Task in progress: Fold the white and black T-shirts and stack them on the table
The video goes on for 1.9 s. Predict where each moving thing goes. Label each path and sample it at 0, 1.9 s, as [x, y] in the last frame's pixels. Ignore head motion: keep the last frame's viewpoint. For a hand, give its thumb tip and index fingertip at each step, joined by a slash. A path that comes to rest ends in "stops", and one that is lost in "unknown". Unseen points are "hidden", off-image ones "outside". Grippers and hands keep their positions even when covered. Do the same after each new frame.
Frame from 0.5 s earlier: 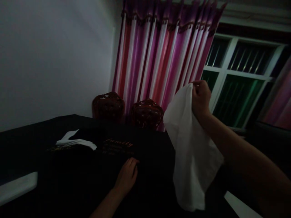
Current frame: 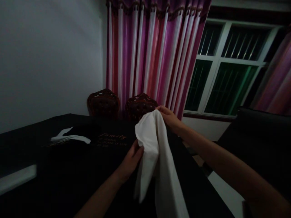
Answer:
left hand: [142, 147]/[144, 139] [89, 71]/[84, 66]

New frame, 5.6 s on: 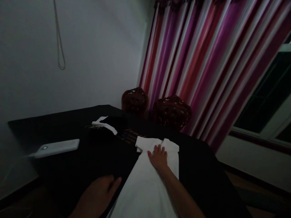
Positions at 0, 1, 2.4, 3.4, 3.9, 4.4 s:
white T-shirt with small brown emblem: [148, 185] [165, 185] [152, 213] outside outside outside
left hand: [120, 179]/[115, 191] [152, 163]/[163, 155] outside outside outside [128, 200]/[130, 185]
right hand: [150, 151]/[157, 145] [184, 137]/[182, 136] outside outside outside outside

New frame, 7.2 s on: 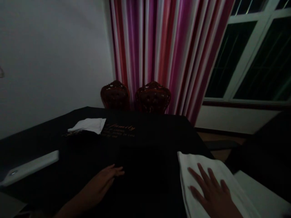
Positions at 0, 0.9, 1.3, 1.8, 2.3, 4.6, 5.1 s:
white T-shirt with small brown emblem: [211, 185] [221, 216] stops
black T-shirt with round white logo: [139, 170] [139, 183] [130, 192] [136, 170] [140, 158] [123, 166] [132, 162]
left hand: [111, 181]/[122, 176] [163, 179]/[159, 173] [88, 131]/[92, 134] unknown
right hand: [194, 191]/[191, 172] [158, 172]/[165, 176] [176, 136]/[180, 138] unknown

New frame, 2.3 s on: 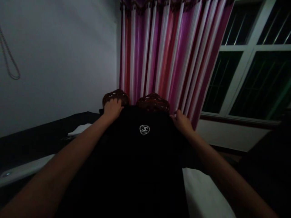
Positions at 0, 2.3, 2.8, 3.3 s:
black T-shirt with round white logo: [139, 167] [125, 176] [132, 173] [132, 168]
left hand: [129, 105]/[125, 103] [89, 204]/[88, 197] unknown
right hand: [172, 118]/[176, 116] [125, 137]/[127, 133] [129, 157]/[133, 147] [129, 156]/[133, 146]

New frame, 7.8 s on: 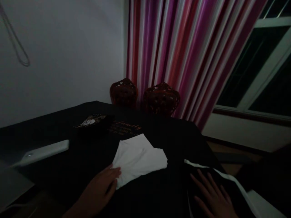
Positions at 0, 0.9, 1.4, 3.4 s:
black T-shirt with round white logo: [214, 191] [190, 170] stops
white T-shirt with round blue logo: [138, 159] [122, 174] [121, 181] [151, 173]
left hand: [114, 184]/[121, 176] [136, 200]/[135, 204] [97, 154]/[103, 155] [77, 54]/[68, 54]
right hand: [198, 200]/[193, 179] [144, 193]/[151, 198] [158, 162]/[161, 164] [243, 93]/[249, 102]

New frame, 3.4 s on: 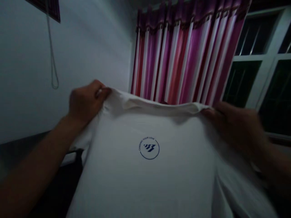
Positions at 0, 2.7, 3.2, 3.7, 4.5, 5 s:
white T-shirt with round blue logo: [150, 170] [126, 190] [130, 187] [126, 183] [131, 172] [131, 175]
right hand: [205, 114]/[214, 121] [123, 140]/[124, 139] [139, 155]/[142, 149] [130, 156]/[137, 148] [134, 149]/[140, 144] [133, 153]/[135, 146]

